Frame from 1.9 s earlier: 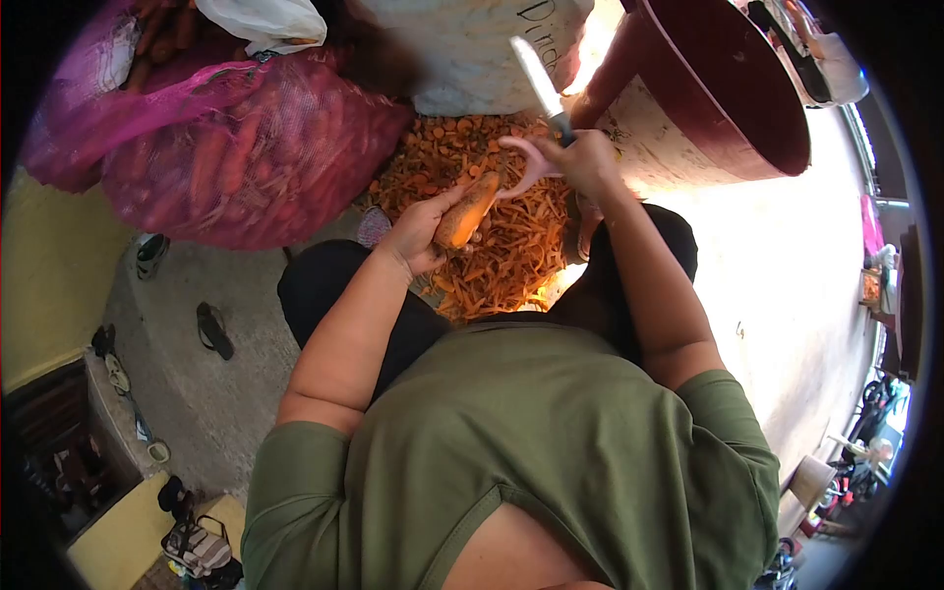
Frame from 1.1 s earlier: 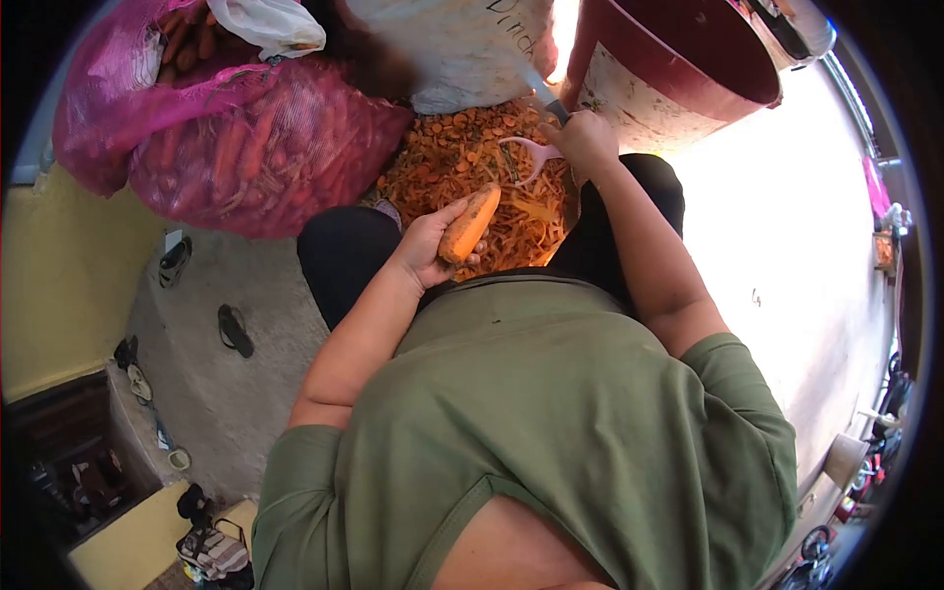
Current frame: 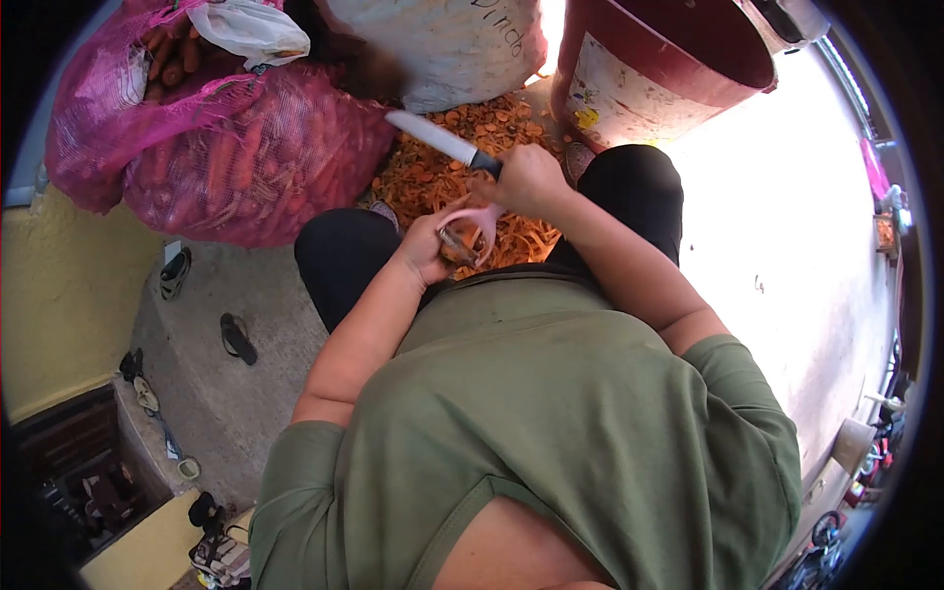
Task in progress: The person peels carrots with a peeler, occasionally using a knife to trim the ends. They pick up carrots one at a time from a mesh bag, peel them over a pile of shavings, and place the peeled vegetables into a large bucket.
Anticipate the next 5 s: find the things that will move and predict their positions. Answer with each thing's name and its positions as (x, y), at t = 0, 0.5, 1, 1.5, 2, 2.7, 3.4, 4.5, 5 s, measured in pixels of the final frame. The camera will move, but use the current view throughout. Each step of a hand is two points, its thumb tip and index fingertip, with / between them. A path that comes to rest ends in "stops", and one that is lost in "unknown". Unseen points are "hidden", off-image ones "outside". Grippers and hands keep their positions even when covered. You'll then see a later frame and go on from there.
pink Y-shaped peeler: (476, 227) (490, 193) (503, 172) (476, 222) (479, 219) (477, 222) (504, 165) (510, 162) (514, 157)
black-handled knife: (448, 145) (476, 111) (500, 93) (451, 140) (451, 139) (448, 141) (513, 93) (515, 96) (528, 97)
right hand: (479, 180)/(516, 175) (496, 155)/(525, 160) (507, 143)/(539, 156) (482, 180)/(508, 178) (481, 175)/(502, 174) (478, 180)/(498, 175) (522, 128)/(543, 137) (521, 135)/(548, 140) (529, 130)/(551, 137)

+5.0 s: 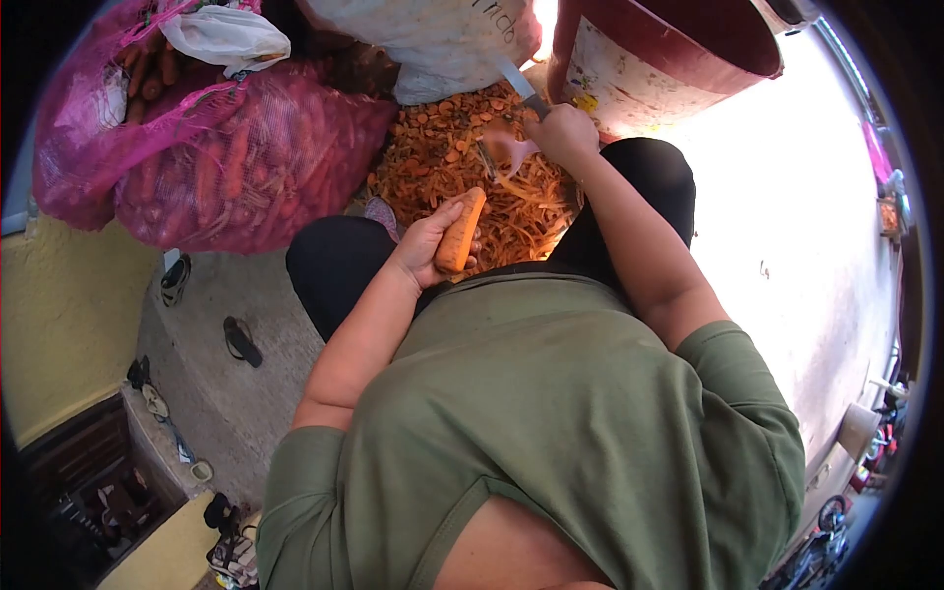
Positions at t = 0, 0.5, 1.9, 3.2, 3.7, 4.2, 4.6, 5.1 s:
thick orange carrot: (460, 230) (461, 228) (456, 228) (458, 231) (460, 231) (460, 228) (461, 228) (434, 207)
pink Y-shaped peeler: (510, 152) (506, 152) (478, 206) (470, 231) (473, 228) (474, 216) (510, 158) (501, 203)
black-handled knife: (522, 88) (516, 80) (452, 120) (436, 149) (438, 148) (446, 132) (513, 90) (485, 134)
left hand: (452, 201)/(473, 210) (452, 202)/(474, 210) (449, 195)/(474, 202) (453, 199)/(476, 206) (454, 195)/(476, 200) (452, 196)/(474, 204) (458, 198)/(479, 209) (435, 184)/(446, 191)
right hand: (525, 124)/(548, 130) (522, 124)/(544, 132) (480, 167)/(502, 163) (466, 188)/(490, 182) (471, 183)/(493, 177) (476, 174)/(499, 172) (524, 129)/(546, 132) (500, 159)/(528, 160)

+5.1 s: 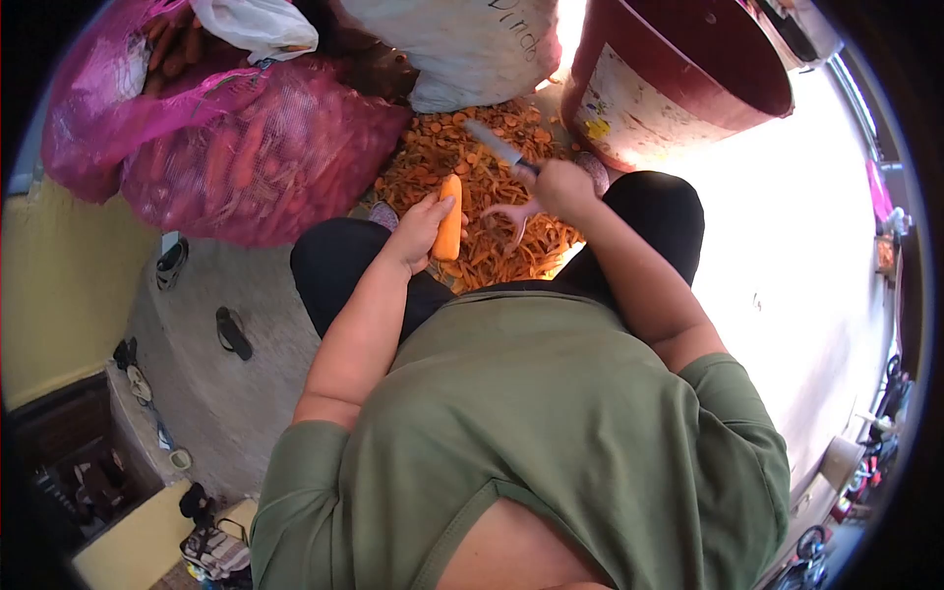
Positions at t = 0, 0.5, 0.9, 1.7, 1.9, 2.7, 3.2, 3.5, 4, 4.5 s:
thick orange carrot: (448, 218) (447, 211) (459, 207) (456, 194) (457, 196) (449, 205) (448, 190) (469, 200) (449, 189) (447, 186)
pink Y-shaped peeler: (512, 220) (498, 243) (499, 255) (496, 226) (495, 228) (518, 188) (493, 209) (481, 225) (493, 209) (494, 226)
black-handled knife: (503, 150) (477, 193) (475, 190) (496, 184) (495, 190) (534, 131) (490, 186) (470, 155) (477, 141) (480, 182)
left hand: (452, 195)/(461, 203) (463, 199)/(460, 209) (474, 213)/(455, 212) (468, 206)/(454, 185) (467, 207)/(451, 190) (441, 170)/(460, 185) (431, 167)/(432, 176) (479, 226)/(481, 211) (468, 204)/(455, 190) (466, 199)/(455, 195)
right hand: (516, 177)/(541, 180) (502, 215)/(519, 207) (501, 216)/(514, 206) (501, 199)/(519, 187) (489, 220)/(518, 193) (535, 166)/(551, 167) (480, 179)/(482, 210) (476, 185)/(491, 202) (495, 174)/(525, 176) (502, 209)/(518, 193)

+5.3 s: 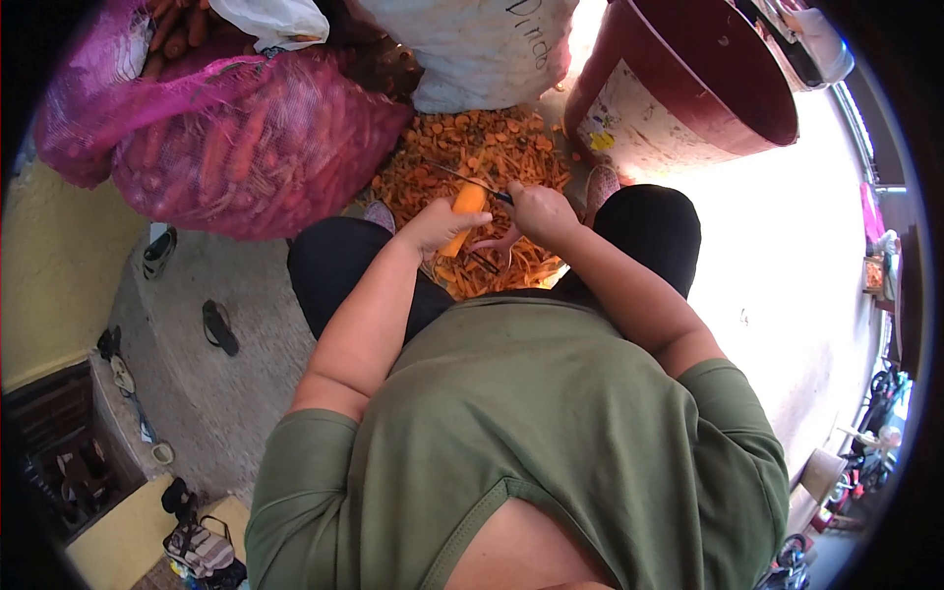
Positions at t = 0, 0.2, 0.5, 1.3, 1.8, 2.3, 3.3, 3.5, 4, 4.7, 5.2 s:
thick orange carrot: (463, 215) (467, 207) (459, 215) (475, 236) (470, 235) (470, 234) (466, 230) stops
pink Y-shaped peeler: (497, 246) (496, 252) (489, 244) (509, 238) (498, 209) (486, 230) (525, 168) (524, 171) (487, 223) (484, 226) (479, 228)
black-handled knife: (478, 184) (476, 190) (478, 192) (501, 181) (499, 134) (477, 145) (559, 105) (557, 111) (493, 134) (487, 136) (479, 140)
left hand: (484, 222)/(476, 217) (478, 219)/(461, 208) (477, 223)/(477, 215) (491, 214)/(495, 228) (472, 199)/(490, 219) (464, 194)/(488, 210) (463, 189)/(483, 209) (455, 186)/(474, 203) (448, 186)/(469, 199) (448, 184)/(469, 200) (456, 182)/(475, 198)
right hand: (504, 209)/(520, 201) (502, 224)/(516, 211) (501, 218)/(514, 203) (514, 202)/(523, 194) (512, 166)/(523, 163) (494, 186)/(503, 181) (553, 145)/(562, 149) (546, 153)/(559, 159) (500, 184)/(509, 184) (495, 183)/(508, 186) (491, 184)/(501, 186)

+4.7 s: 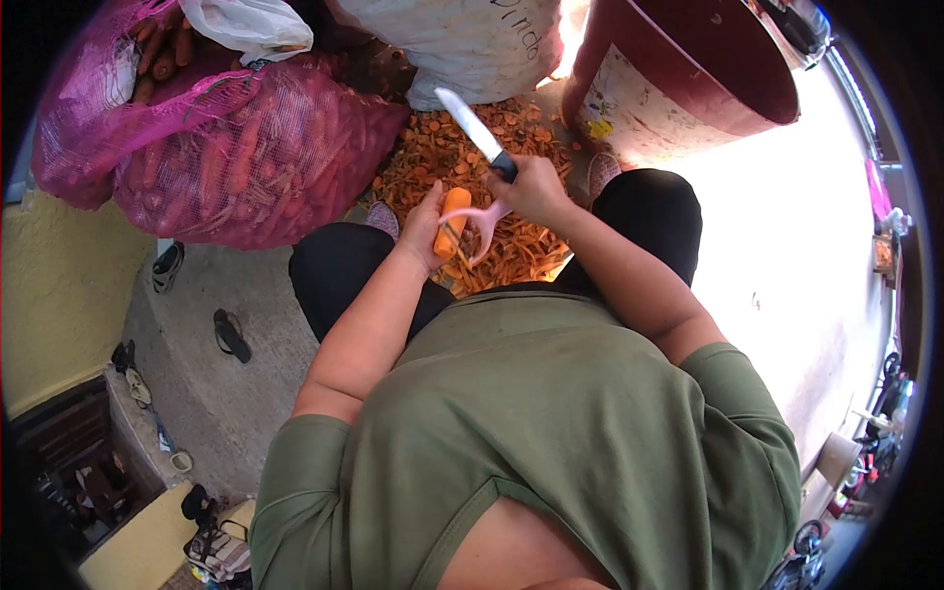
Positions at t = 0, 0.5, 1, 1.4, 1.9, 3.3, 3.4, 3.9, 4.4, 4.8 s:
tapered orange carrot: hidden hidden hidden hidden hidden (216, 75) (201, 69) (439, 168) (456, 214) (454, 222)
pink Y-shaped peeler: (479, 224) (475, 226) (480, 220) (490, 190) (510, 190) (501, 232) (500, 229) (495, 167) stops
black-handled knife: (476, 133) (469, 137) (476, 132) (511, 106) (532, 119) (465, 178) (466, 174) (519, 75) (515, 86) (514, 84)
left hand: (442, 184)/(464, 198) (449, 181)/(469, 196) (446, 185)/(469, 198) (428, 180)/(453, 197) (444, 167)/(457, 181) (227, 76)/(208, 86) (213, 58)/(197, 73) (425, 143)/(447, 144) (451, 186)/(472, 188) (447, 198)/(471, 200)
right hand: (488, 180)/(502, 182) (483, 181)/(495, 182) (492, 177)/(504, 173) (509, 157)/(521, 161) (534, 162)/(549, 170) (504, 197)/(515, 190) (504, 195)/(517, 190) (509, 125)/(520, 135) (519, 138)/(530, 141) (521, 139)/(528, 138)

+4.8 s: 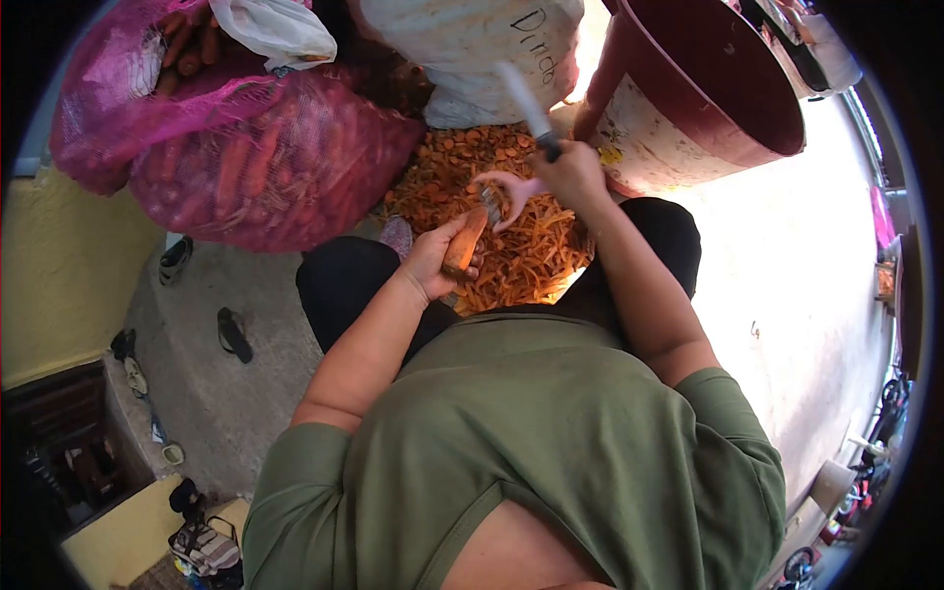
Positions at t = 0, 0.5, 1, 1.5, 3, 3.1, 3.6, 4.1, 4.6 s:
pink Y-shaped peeler: (510, 193) (508, 209) (511, 207) (522, 192) (490, 242) (494, 236) (492, 240) (511, 207) (528, 186)
black-handled knife: (529, 111) (510, 126) (515, 126) (541, 125) (479, 154) (483, 153) (481, 156) (518, 134) (552, 127)
right hand: (533, 164)/(540, 163) (523, 174)/(539, 171) (528, 170)/(535, 167) (543, 159)/(555, 158) (501, 198)/(514, 192) (505, 194)/(515, 188) (506, 195)/(515, 189) (527, 172)/(535, 167) (545, 163)/(556, 162)

